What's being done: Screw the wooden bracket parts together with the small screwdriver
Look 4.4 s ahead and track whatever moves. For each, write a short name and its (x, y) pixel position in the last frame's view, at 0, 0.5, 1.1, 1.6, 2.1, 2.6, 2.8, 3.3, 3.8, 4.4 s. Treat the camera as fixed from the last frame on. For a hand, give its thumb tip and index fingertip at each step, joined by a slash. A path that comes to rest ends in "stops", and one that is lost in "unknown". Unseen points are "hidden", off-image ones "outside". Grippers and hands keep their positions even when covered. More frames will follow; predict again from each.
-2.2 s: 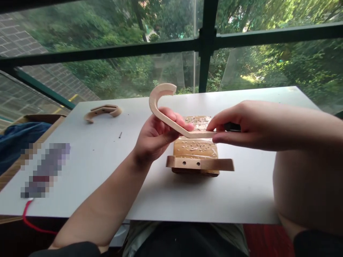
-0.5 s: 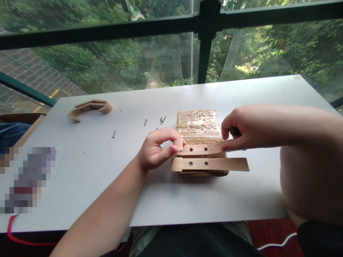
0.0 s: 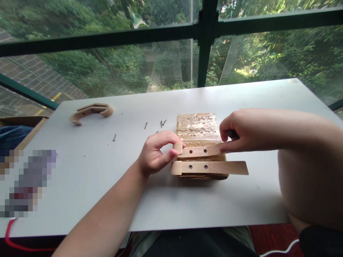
curved wooden hook: (201, 151) (199, 147) (199, 148) (199, 153) (198, 158) (199, 149) (199, 149) (201, 147) stops
small black screwdriver: (233, 133) (230, 133) (230, 133) (231, 140) (233, 143) (229, 134) (230, 133) (233, 131) (243, 121) (282, 103)
left hand: (179, 153)/(182, 150) (177, 147)/(182, 144) (177, 148)/(180, 148) (175, 157)/(181, 152) (168, 152)/(179, 147) (175, 146)/(180, 146) (174, 148)/(180, 146) (176, 148)/(181, 146) (165, 145)/(180, 139) (128, 122)/(128, 117)
right hand: (223, 148)/(231, 145) (221, 146)/(230, 145) (221, 148)/(228, 145) (222, 154)/(230, 152) (228, 163)/(223, 154) (222, 150)/(221, 143) (223, 150)/(221, 140) (224, 150)/(227, 140) (228, 138)/(224, 124) (249, 118)/(242, 108)

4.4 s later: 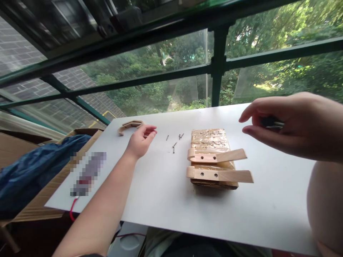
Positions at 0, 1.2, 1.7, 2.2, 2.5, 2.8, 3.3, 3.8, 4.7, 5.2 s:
small black screwdriver: (271, 123) (261, 127) (255, 115) (258, 119) (255, 120) (252, 122) (234, 131) (224, 138) (220, 138) (218, 138)
small dark screw: (174, 145) (181, 140) (208, 152) hidden hidden hidden (204, 156) stops
left hand: (157, 134)/(157, 130) (180, 142)/(178, 140) (207, 152)/(210, 152) (202, 155)/(205, 157) (202, 156)/(204, 157) (202, 156)/(205, 157) (201, 155)/(204, 157) (196, 145)/(200, 142) (191, 163)/(191, 153) (191, 164)/(191, 154)
right hand: (245, 133)/(243, 126) (262, 142)/(244, 135) (256, 128)/(242, 120) (253, 132)/(248, 122) (250, 132)/(245, 121) (248, 133)/(243, 124) (235, 140)/(228, 131) (218, 147)/(218, 139) (218, 143)/(215, 137) (216, 145)/(213, 136)

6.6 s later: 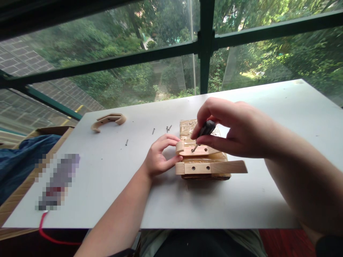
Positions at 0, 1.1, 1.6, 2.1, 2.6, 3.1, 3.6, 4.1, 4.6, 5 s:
curved wooden hook: (203, 150) (192, 139) (192, 139) (198, 141) (196, 145) (197, 145) (200, 149) stops
small black screwdriver: (205, 130) (204, 131) (243, 88) (214, 137) hidden hidden hidden hidden hidden hidden
left hand: (182, 158)/(180, 149) (181, 157)/(179, 153) (179, 153)/(178, 150) (187, 142)/(200, 134) (187, 145)/(198, 143) (191, 147)/(197, 143) (192, 150)/(199, 146) (190, 153)/(196, 147) stops
right hand: (205, 139)/(200, 132) (200, 139)/(198, 138) (236, 97)/(230, 98) (209, 147)/(214, 145) (210, 148)/(212, 149) (208, 146)/(205, 145) (206, 149)/(204, 147) (206, 151)/(203, 148) (203, 151)/(201, 147) (203, 150)/(198, 146)

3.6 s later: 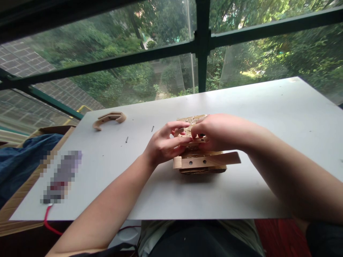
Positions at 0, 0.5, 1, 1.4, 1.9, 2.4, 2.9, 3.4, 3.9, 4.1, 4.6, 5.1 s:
curved wooden hook: (195, 143) (196, 144) (196, 144) (196, 144) (195, 145) (195, 144) (191, 146) (184, 146) (183, 145) stops
left hand: (188, 145)/(194, 140) (187, 148)/(192, 142) (187, 149)/(191, 142) (187, 150)/(191, 142) (187, 149)/(191, 143) (185, 151)/(186, 137) (185, 152)/(184, 138) (190, 157)/(186, 136) (189, 152)/(185, 146) (189, 152)/(185, 145) (190, 151)/(185, 147) (191, 151)/(186, 150)
right hand: (202, 144)/(200, 143) (202, 146)/(199, 144) (199, 146)/(197, 143) (199, 145)/(194, 142) (200, 145)/(196, 143) (205, 149)/(200, 147) (193, 147)/(195, 147) (190, 148)/(197, 151) (191, 148)/(198, 149) (191, 147)/(197, 148) (193, 146)/(200, 149) (191, 150)/(194, 147)

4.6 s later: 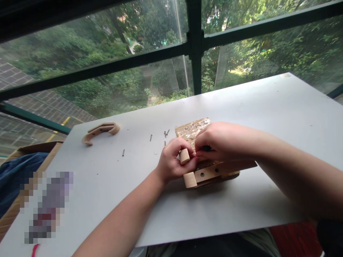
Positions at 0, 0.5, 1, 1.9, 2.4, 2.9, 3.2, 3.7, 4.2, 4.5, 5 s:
curved wooden hook: (189, 155) (188, 155) (189, 155) (205, 154) (202, 155) (205, 154) (205, 155) (205, 156) (204, 157) (203, 159) (202, 159)
small black screwdriver: hidden hidden hidden (212, 128) (204, 135) (200, 133) (201, 134) (201, 137) (199, 136) (198, 139) (198, 139)
left hand: (197, 160)/(191, 156) (198, 160)/(193, 159) (199, 161)/(194, 158) (199, 157)/(196, 158) (197, 157)/(196, 158) (198, 156)/(197, 157) (199, 157)/(198, 156) (199, 157)/(196, 159) (199, 156)/(193, 161) stops
right hand: (200, 155)/(208, 157) (199, 159)/(202, 156) (198, 158)/(201, 156) (193, 133)/(195, 137) (201, 143)/(197, 142) (201, 141)/(190, 135) (200, 142)/(193, 138) (199, 145)/(195, 142) (198, 147)/(196, 142) (198, 149)/(196, 143) (197, 147)/(195, 144)

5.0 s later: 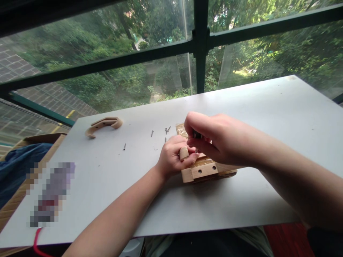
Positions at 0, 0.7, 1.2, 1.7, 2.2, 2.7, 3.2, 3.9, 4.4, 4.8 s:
curved wooden hook: (200, 156) (203, 154) (203, 152) (205, 151) (203, 153) (204, 152) (203, 153) (204, 152) (202, 154) (185, 155)
small black screwdriver: (197, 136) (202, 131) (199, 138) (202, 129) (198, 135) (196, 134) (205, 133) (199, 133) (202, 135) (201, 138)
left hand: (197, 153)/(191, 157) (197, 153)/(195, 154) (196, 155)/(195, 154) (199, 156)/(195, 154) (197, 155)/(194, 153) (197, 154)/(193, 154) (198, 156)/(195, 154) (197, 156)/(194, 154) (198, 155)/(194, 152) (197, 155)/(195, 151)
right hand: (196, 143)/(195, 140) (196, 141)/(201, 136) (207, 147)/(185, 141) (202, 139)/(195, 133) (200, 144)/(185, 139) (199, 141)/(185, 135) (200, 139)/(202, 140) (206, 144)/(186, 135) (196, 146)/(197, 142) (186, 148)/(201, 144)

